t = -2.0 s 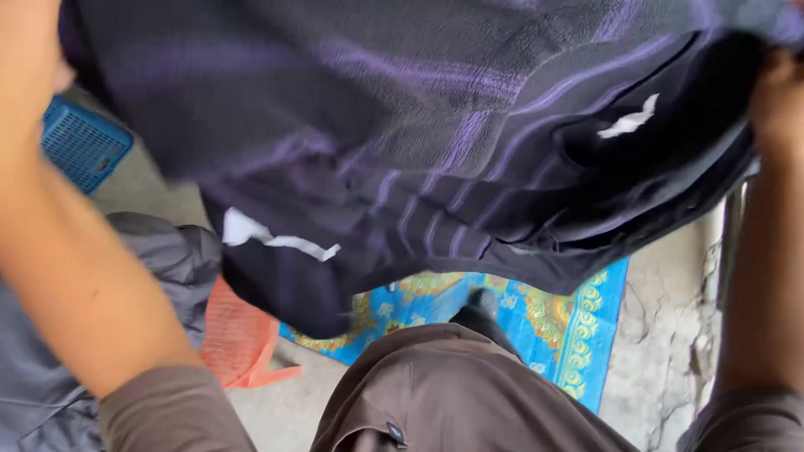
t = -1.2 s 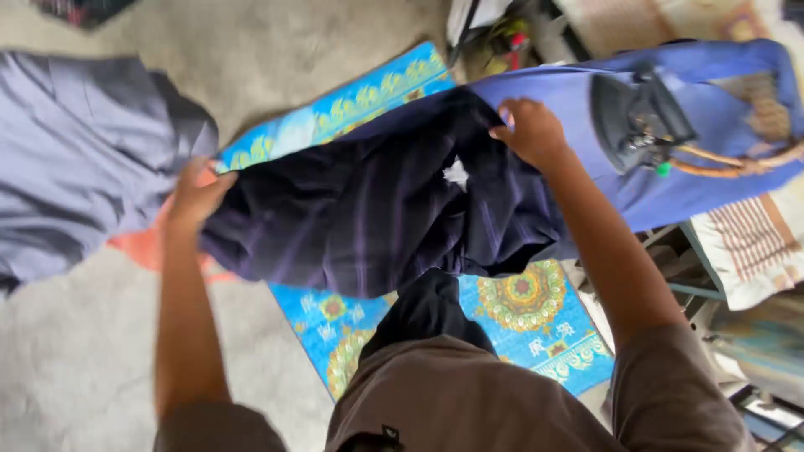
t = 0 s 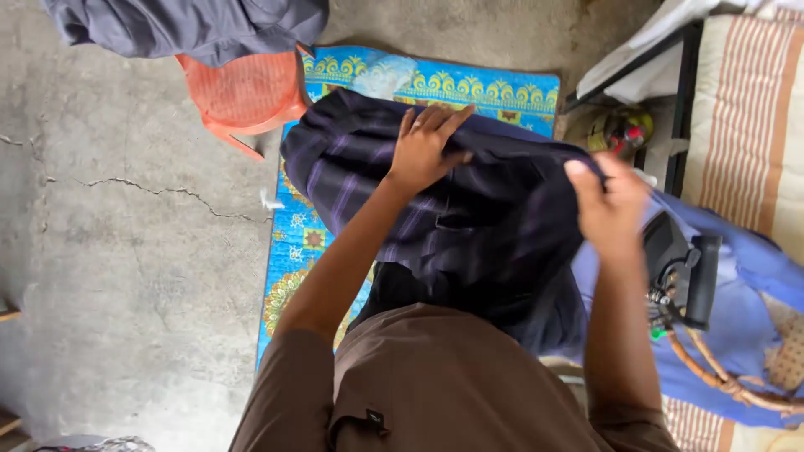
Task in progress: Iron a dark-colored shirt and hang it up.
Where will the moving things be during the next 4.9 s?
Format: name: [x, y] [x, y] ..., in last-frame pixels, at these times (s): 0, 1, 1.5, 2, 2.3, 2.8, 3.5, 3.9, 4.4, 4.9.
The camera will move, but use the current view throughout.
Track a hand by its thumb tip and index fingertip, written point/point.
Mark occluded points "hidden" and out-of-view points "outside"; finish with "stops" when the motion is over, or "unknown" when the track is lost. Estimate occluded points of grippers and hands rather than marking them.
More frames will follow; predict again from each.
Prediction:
dark shirt with purple stripes: [440, 201] [182, 89] [300, 36] [441, 186] [433, 184] [431, 197] [443, 197] [446, 195] [418, 184] [415, 218]
dark steam iron with hose: [678, 274] [678, 274] [678, 274] [678, 274] [678, 274] [678, 274] [678, 274] [678, 274] [472, 242] [328, 158]
small white scrap: [270, 201] [315, 240] stops
right hand: [569, 164]/[576, 173] [334, 29]/[346, 14] outside [520, 329]/[515, 316] [541, 229]/[566, 231] [547, 259]/[563, 263] [493, 232]/[508, 198] [672, 253]/[725, 239] [471, 253]/[492, 222] [324, 156]/[346, 134]

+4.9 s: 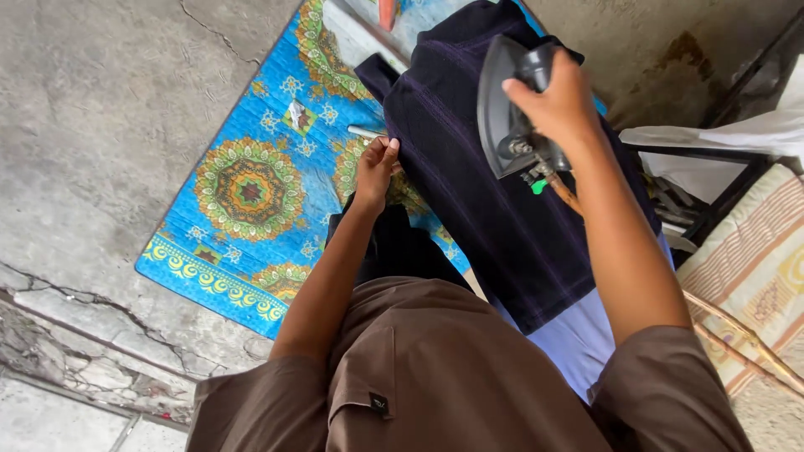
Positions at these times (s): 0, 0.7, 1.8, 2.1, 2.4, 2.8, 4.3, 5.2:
dark shirt with purple stripes: [502, 201] [512, 165] [566, 197] [534, 191] [572, 210] [518, 185] [524, 204] [534, 188]
dark steam iron with hose: [521, 107] [592, 221] [633, 372] [646, 376] [646, 376] [646, 376] [621, 368] [486, 57]
left hand: [393, 142]/[397, 148] [400, 132]/[401, 142] [585, 190]/[601, 142] [537, 30]/[526, 2] [485, 15]/[478, 25] [344, 129]/[343, 120] [440, 48]/[419, 27] [403, 20]/[404, 20]
right hand: [499, 91]/[528, 77] [581, 213]/[600, 213] [647, 348]/[662, 363] [604, 250]/[614, 263] [655, 358]/[657, 341] [531, 352]/[540, 353] [661, 360]/[670, 373] [470, 21]/outside

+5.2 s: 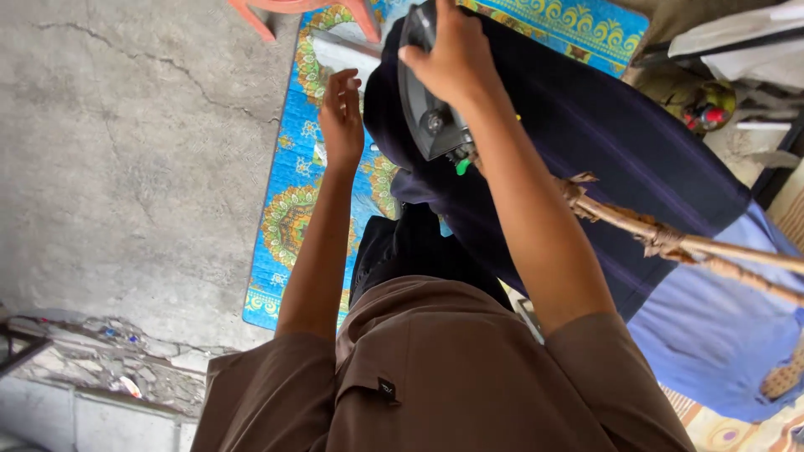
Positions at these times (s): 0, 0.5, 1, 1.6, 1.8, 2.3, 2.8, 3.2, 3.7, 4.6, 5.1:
dark shirt with purple stripes: [565, 163] [565, 163] [565, 163] [565, 163] [532, 175] [555, 209] [555, 181] [542, 175] [537, 164] stops
dark steam iron with hose: [433, 88] [679, 300] [550, 264] [744, 372] [773, 374] [773, 374] [773, 374] [773, 374] [720, 326] [714, 239] [561, 237]
left hand: [351, 79]/[354, 75] [337, 125]/[344, 121] [497, 129]/[492, 101] [482, 106]/[470, 70] [394, 65]/[360, 55] [345, 175]/[332, 185] [495, 148]/[488, 109] [428, 71]/[414, 37] [374, 88]/[369, 70] [463, 60]/[448, 22] [461, 58]/[449, 25]
right hand: [406, 61]/[433, 9] [701, 266]/[728, 274] [503, 279]/[527, 252] [753, 347]/[792, 357] [711, 286]/[745, 301] [702, 410]/[711, 396] [684, 323]/[713, 317] [722, 336]/[777, 340] [710, 325]/[728, 318] [756, 210]/[754, 221] [552, 240]/[575, 227]

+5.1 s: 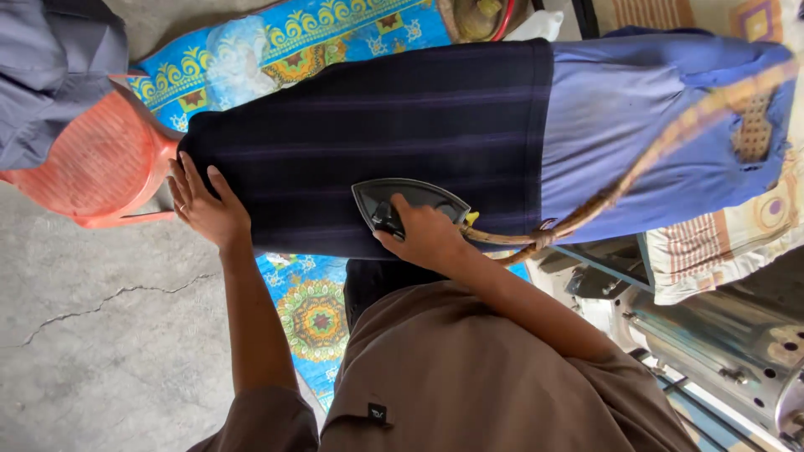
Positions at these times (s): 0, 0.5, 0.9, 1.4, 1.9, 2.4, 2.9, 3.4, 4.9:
dark shirt with purple stripes: [377, 144] [377, 144] [380, 161] [375, 169] [386, 175] [373, 198] [366, 201] [371, 196] [339, 180]
dark steam iron with hose: [408, 211] [642, 158] [671, 149] [671, 149] [671, 149] [671, 149] [671, 149] [671, 149] [498, 184]
left hand: [209, 164]/[180, 150] [223, 148]/[190, 131] [245, 137]/[233, 138] [267, 279]/[250, 276] [241, 149]/[202, 141] [245, 269]/[217, 266] [204, 292]/[164, 291] [182, 188]/[168, 179] [271, 220]/[228, 206]
right hand: [385, 230]/[404, 198] [657, 127]/[688, 129] [529, 133]/[542, 126] [529, 270]/[534, 267] [545, 182]/[551, 193] [469, 182]/[486, 143] [503, 141]/[521, 116] [535, 132]/[555, 131] [487, 206]/[501, 182]

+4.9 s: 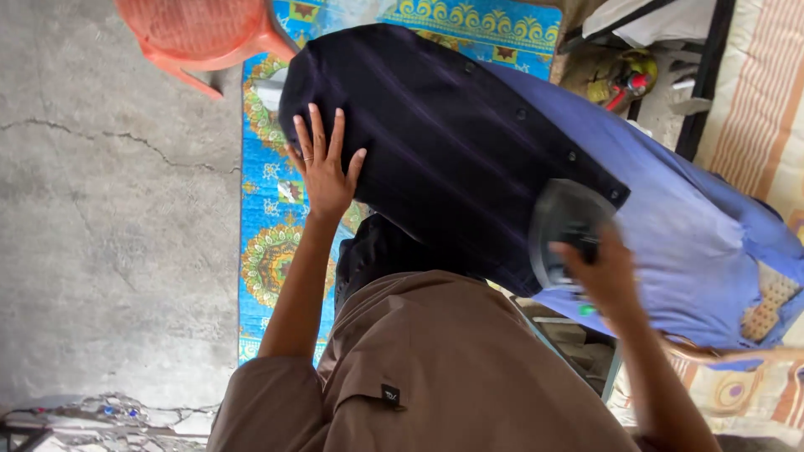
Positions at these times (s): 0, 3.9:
dark shirt with purple stripes: [446, 151] [387, 83]
dark steam iron with hose: [572, 236] [706, 285]
left hand: [366, 148]/[341, 112] [184, 136]/[174, 137]

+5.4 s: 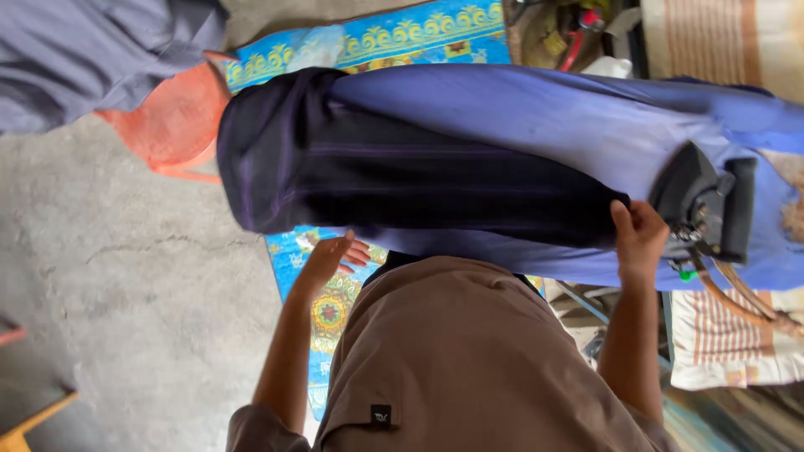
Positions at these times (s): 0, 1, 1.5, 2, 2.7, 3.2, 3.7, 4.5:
dark shirt with purple stripes: [377, 163] [366, 162] [376, 163] [393, 166] [412, 164] [372, 167] [353, 175] [368, 178]
left hand: [343, 225]/[358, 236] [245, 195]/[245, 207] [408, 171]/[391, 133] [382, 116]/[385, 93] [385, 175]/[382, 180] [262, 204]/[275, 213] [293, 216]/[289, 241] [357, 132]/[367, 104]
right hand: [613, 204]/[619, 215] [605, 180]/[610, 185] [415, 200]/[419, 154] [605, 188]/[626, 174] [684, 211]/[709, 196] [710, 161]/[699, 149] [596, 196]/[616, 181] [580, 201]/[591, 186]

